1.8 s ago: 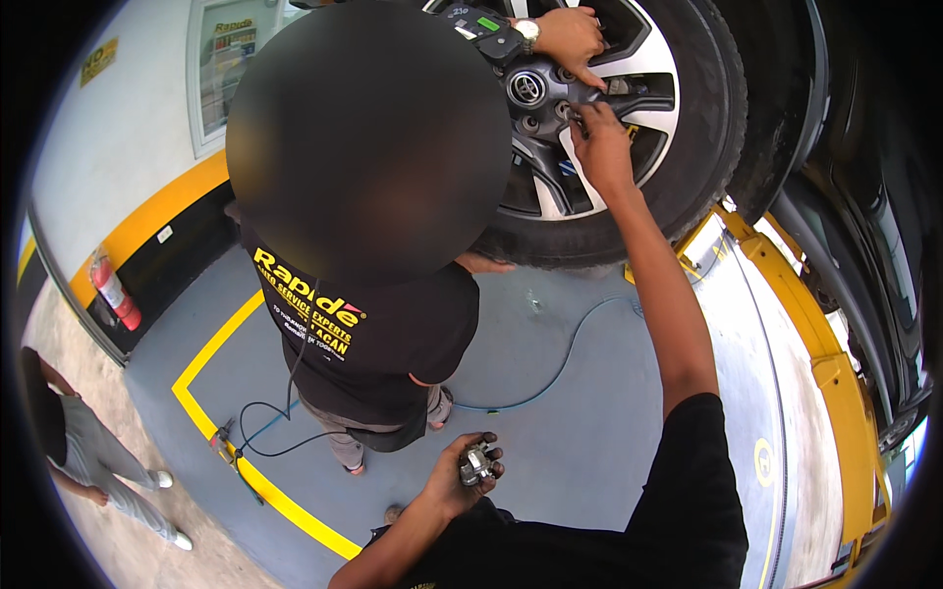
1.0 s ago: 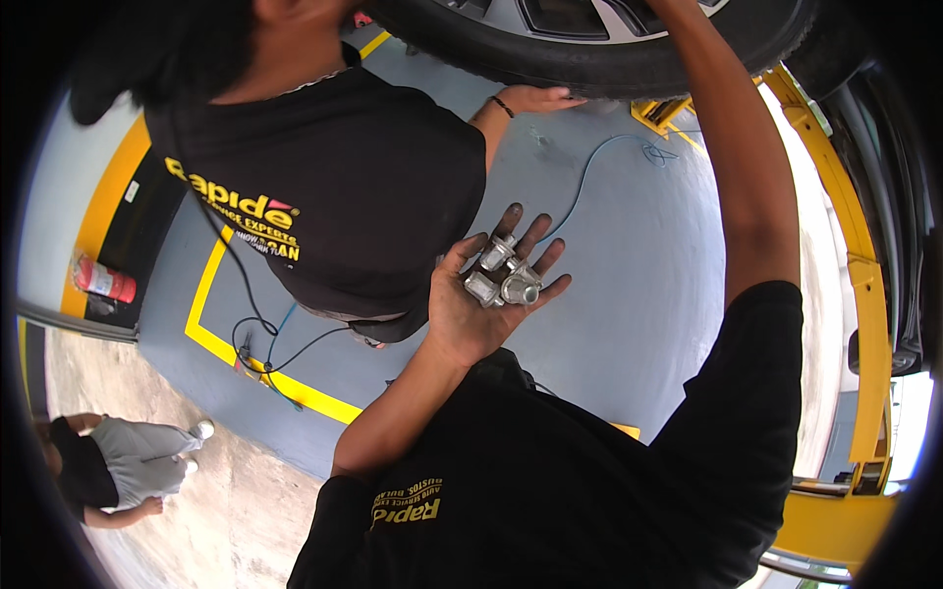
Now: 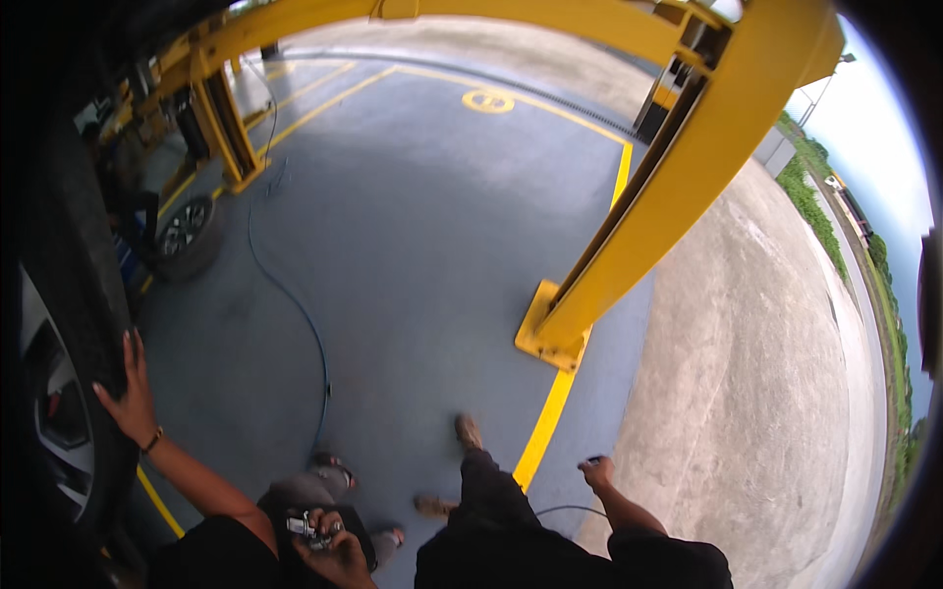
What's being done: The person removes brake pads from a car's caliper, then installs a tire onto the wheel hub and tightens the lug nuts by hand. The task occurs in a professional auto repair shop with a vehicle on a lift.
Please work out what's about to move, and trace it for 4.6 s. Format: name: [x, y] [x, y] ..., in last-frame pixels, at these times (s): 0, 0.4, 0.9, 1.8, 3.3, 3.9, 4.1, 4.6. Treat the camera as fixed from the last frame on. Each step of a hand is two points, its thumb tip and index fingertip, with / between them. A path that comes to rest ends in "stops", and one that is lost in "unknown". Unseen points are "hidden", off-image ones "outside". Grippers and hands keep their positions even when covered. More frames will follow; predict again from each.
handful of chrome lug nuts: [311, 529] [317, 488] [314, 391] [297, 452] [311, 534] [323, 547] [323, 544] [312, 552]
chrome lug nut: [592, 461] [550, 380] hidden hidden hidden hidden hidden hidden
left hand: [296, 532]/[303, 519] [289, 490]/[302, 470] [278, 381]/[291, 369] [268, 469]/[265, 441] [278, 529]/[285, 517] [292, 540]/[298, 531] [294, 541]/[300, 530] unknown
right hand: [579, 461]/[589, 460] [553, 371]/[546, 377] [313, 371]/[292, 338] outside unknown

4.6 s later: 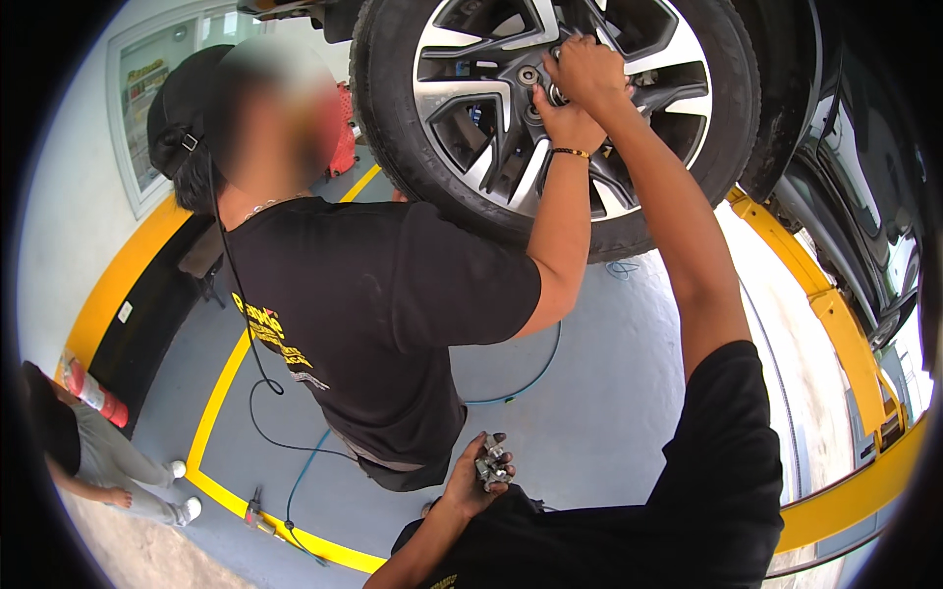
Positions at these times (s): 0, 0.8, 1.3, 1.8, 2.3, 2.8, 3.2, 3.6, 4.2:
handful of chrome lug nuts: [508, 459] [526, 448] [576, 402] [491, 292] [439, 252] [396, 236] [404, 231] [409, 256] [411, 247]
chrome lug nut: hidden hidden [652, 317] [605, 200] [591, 169] [586, 149] [565, 138] [568, 139] [577, 127]
right hand: [549, 59]/[571, 55] [529, 441]/[530, 399] [640, 322]/[638, 301] [613, 192]/[603, 187] [588, 169]/[593, 164] [581, 154]/[594, 154] [560, 144]/[573, 136] [563, 150]/[579, 141] [575, 135]/[593, 129]

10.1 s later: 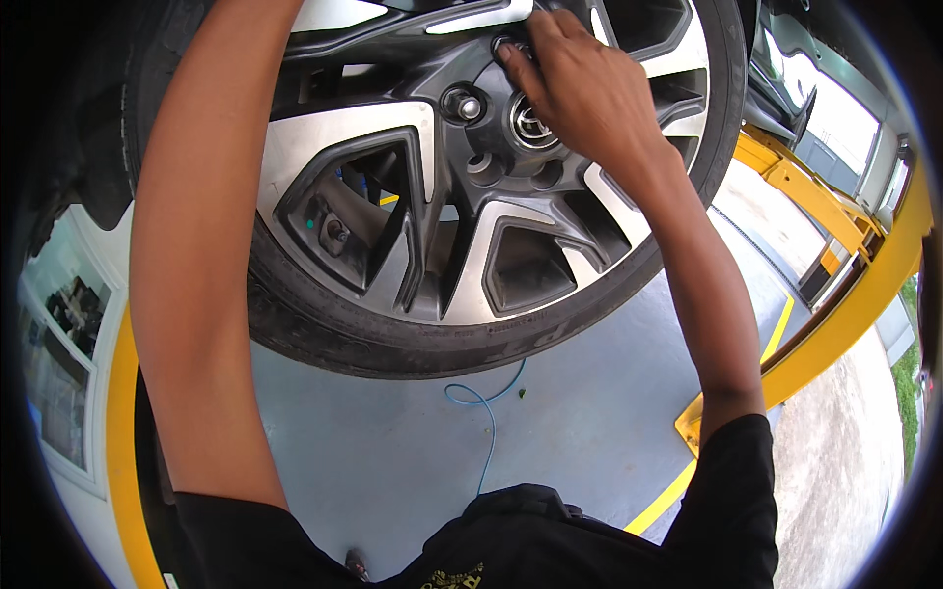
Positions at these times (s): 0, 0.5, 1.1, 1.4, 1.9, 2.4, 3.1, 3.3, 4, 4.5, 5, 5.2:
handful of chrome lug nuts: hidden hidden [531, 312] [563, 365] [531, 347] [537, 338] [543, 333] [541, 332] [539, 335] [539, 342] [536, 372] [551, 361]
chrome lug nut: [505, 49] [481, 43] [510, 49] stops
chrome lug nut: hidden hidden [544, 276] [576, 300] [614, 233] [554, 160] [552, 159] [547, 154] hidden hidden [545, 159] [545, 159]
right hand: [496, 47]/[545, 48] [483, 43]/[529, 51] [551, 303]/[538, 250] [579, 308]/[574, 273] [598, 241]/[608, 214] [544, 170]/[559, 155] [544, 164]/[562, 154] [539, 162]/[561, 157] [537, 155]/[561, 167] [541, 168]/[565, 185] [551, 384]/[550, 358] [581, 366]/[576, 334]

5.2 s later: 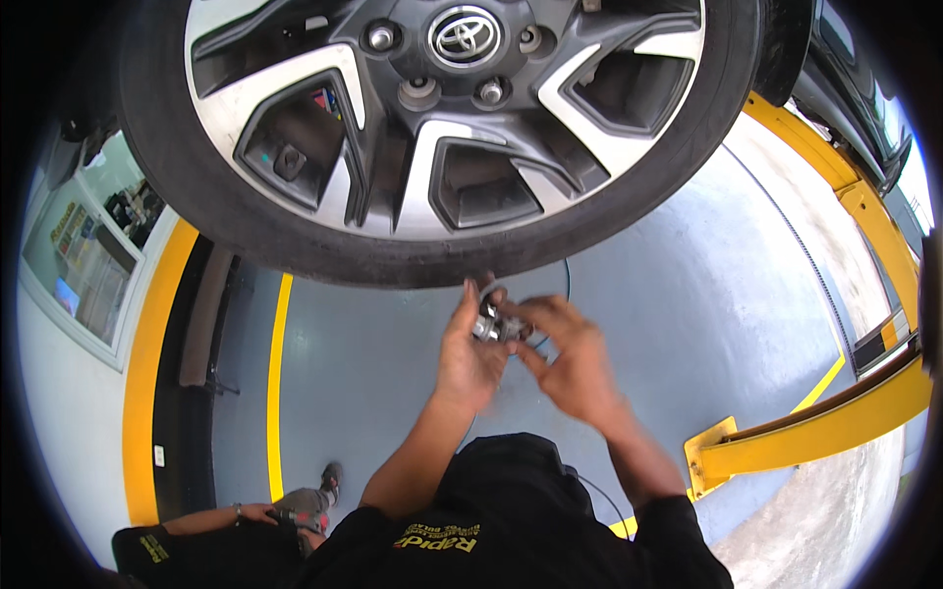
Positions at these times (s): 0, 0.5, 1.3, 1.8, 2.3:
handful of chrome lug nuts: [488, 324] [498, 327] [385, 309] stops
chrome lug nut: [514, 328] [520, 263] outside outside hidden
left hand: [464, 284]/[496, 282] [486, 266]/[517, 266] [384, 267]/[405, 265] [382, 268]/[403, 264] [379, 267]/[398, 261]
right hand: [520, 340]/[519, 301] [512, 280]/[525, 232] [525, 2]/outside outside outside

